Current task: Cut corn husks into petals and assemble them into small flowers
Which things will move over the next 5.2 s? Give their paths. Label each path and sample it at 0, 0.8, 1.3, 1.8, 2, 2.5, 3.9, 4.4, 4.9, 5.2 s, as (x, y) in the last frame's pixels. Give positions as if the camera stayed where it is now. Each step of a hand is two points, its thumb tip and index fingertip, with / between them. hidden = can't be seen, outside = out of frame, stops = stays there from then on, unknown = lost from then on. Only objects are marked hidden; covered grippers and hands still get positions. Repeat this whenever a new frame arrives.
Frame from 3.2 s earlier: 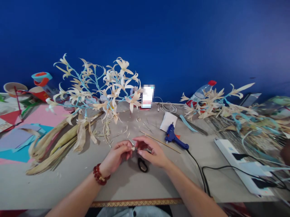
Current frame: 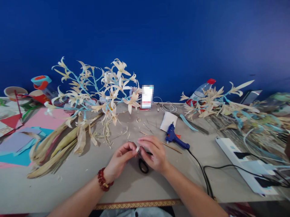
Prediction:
small corn husk petal: (138, 149) (137, 155) (139, 154) (137, 154) (138, 153) (135, 153) (138, 150) (140, 150) (141, 150) (139, 148)
left hand: (137, 151)/(135, 153) (136, 153)/(136, 153) (134, 150)/(131, 150) (135, 150)/(133, 150) (135, 151)/(132, 150) (132, 150)/(129, 150) (134, 148)/(135, 147) (136, 149)/(135, 151) (138, 150)/(138, 150) (139, 150)/(136, 152)
right hand: (143, 149)/(138, 144) (138, 158)/(142, 159) (145, 154)/(147, 157) (137, 155)/(139, 157) (140, 153)/(142, 156) (139, 154)/(139, 156) (141, 151)/(143, 152) (147, 140)/(144, 146) (142, 147)/(143, 148) (142, 141)/(143, 145)

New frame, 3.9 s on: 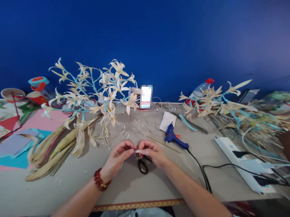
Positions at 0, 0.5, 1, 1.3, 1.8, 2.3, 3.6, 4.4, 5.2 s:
small corn husk petal: hidden hidden hidden hidden hidden hidden (136, 128) (127, 132) (132, 135)
left hand: (133, 149)/(134, 148) (136, 150)/(135, 152) (137, 151)/(137, 151) (138, 151)/(136, 153) (135, 118)/(135, 120) (134, 118)/(133, 121) (136, 129)/(134, 128) (127, 133)/(125, 134) (132, 137)/(131, 139)
right hand: (140, 152)/(143, 153) (146, 141)/(144, 147) (141, 148)/(142, 149) (142, 142)/(143, 145) (141, 143)/(142, 146) (140, 145)/(140, 147) (142, 142)/(142, 144) (151, 162)/(150, 159) (141, 167)/(143, 167)

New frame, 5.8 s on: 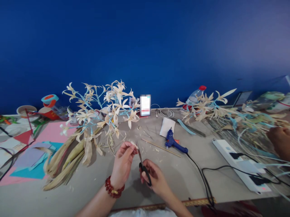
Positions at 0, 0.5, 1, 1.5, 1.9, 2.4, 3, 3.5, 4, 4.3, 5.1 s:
black-handled scissors: (143, 166) (143, 166) (144, 165) (148, 166) (147, 167) (147, 169) (146, 169) (146, 169) (147, 165) stops
small corn husk petal: (134, 144) (134, 144) (133, 144) (135, 147) (137, 149) (139, 151) (138, 152) (138, 151) (138, 150) (133, 146) hidden
left hand: (134, 146)/(132, 146) (134, 146)/(133, 147) (134, 146)/(133, 148) (136, 150)/(135, 151) (136, 152)/(137, 153) (137, 153)/(137, 155) (137, 153)/(137, 155) (137, 153)/(137, 155) (138, 152)/(137, 154) (133, 147)/(132, 149) (134, 127)/(134, 129)
right hand: (142, 172)/(144, 172) (142, 171)/(145, 173) (142, 169)/(148, 173) (148, 173)/(150, 172) (148, 176)/(150, 173) (148, 177)/(150, 176) (146, 175)/(150, 175) (146, 175)/(150, 175) (147, 172)/(150, 173) (146, 166)/(151, 168) (152, 171)/(152, 168)

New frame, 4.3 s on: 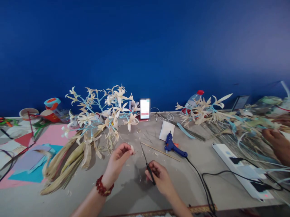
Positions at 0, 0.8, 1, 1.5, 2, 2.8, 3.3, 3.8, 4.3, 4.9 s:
black-handled scissors: (148, 166) (147, 168) (147, 167) (151, 167) (149, 171) (146, 184) (146, 184) (146, 184) (146, 184) (145, 174)
pale corn husk strip: hidden hidden hidden hidden hidden (137, 164) (134, 158) (135, 163) (136, 166) (130, 156)
left hand: (132, 150)/(131, 152) (134, 130)/(134, 132) (137, 127)/(136, 125) (133, 177)/(140, 172) (109, 154)/(112, 151) (122, 166)/(128, 165) (122, 157)/(121, 147) (135, 164)/(136, 168) (134, 164)/(136, 164) (130, 163)/(130, 166)
right hand: (145, 169)/(150, 172) (151, 175)/(151, 172) (152, 175)/(151, 171) (155, 173)/(155, 171) (153, 176)/(155, 178) (137, 175)/(137, 166) (140, 169)/(136, 164) (138, 174)/(140, 167) (138, 171)/(139, 166) (150, 182)/(150, 176)

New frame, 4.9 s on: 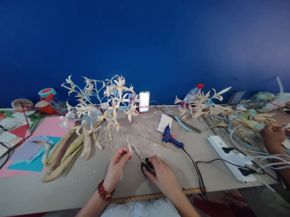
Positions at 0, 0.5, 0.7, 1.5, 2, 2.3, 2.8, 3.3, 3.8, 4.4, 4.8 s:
black-handled scissors: (144, 162) (145, 161) (141, 166) (140, 165) (138, 163) (140, 164) (139, 166) stops
left hand: (130, 152)/(130, 155) (128, 150)/(128, 152) (129, 151)/(130, 152) (131, 152)/(131, 154) (128, 151)/(127, 153) (127, 150)/(126, 150) (128, 149)/(127, 150) (128, 149)/(128, 151) (130, 151)/(130, 155) (132, 153)/(132, 157) (132, 152)/(132, 157)
right hand: (148, 170)/(148, 164) (146, 164)/(147, 164) (140, 170)/(143, 172) (136, 169)/(143, 172) (136, 167)/(144, 171) (139, 169)/(143, 171) (137, 173)/(142, 172) (137, 173)/(143, 174) (139, 174)/(145, 174) stops

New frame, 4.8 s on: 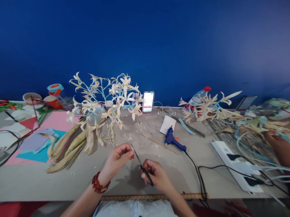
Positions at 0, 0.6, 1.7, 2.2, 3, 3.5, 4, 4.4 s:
black-handled scissors: (142, 166) (145, 162) (150, 151) (142, 166) (141, 167) (143, 168) stops
pale corn husk strip: (132, 149) (132, 151) (137, 156) (129, 148) (129, 149) (131, 151) (132, 152) (133, 154)
left hand: (133, 151)/(133, 156) (133, 153)/(131, 155) (138, 158)/(138, 159) (132, 150)/(131, 152) (133, 151)/(131, 153) (133, 152)/(132, 154) (135, 155)/(133, 156) (136, 157)/(132, 159)
right hand: (139, 174)/(145, 174) (142, 168)/(148, 170) (139, 159)/(146, 154) (145, 176)/(144, 172) (142, 175)/(145, 172) (140, 177)/(147, 174) (145, 178)/(149, 173) (144, 178)/(149, 173)

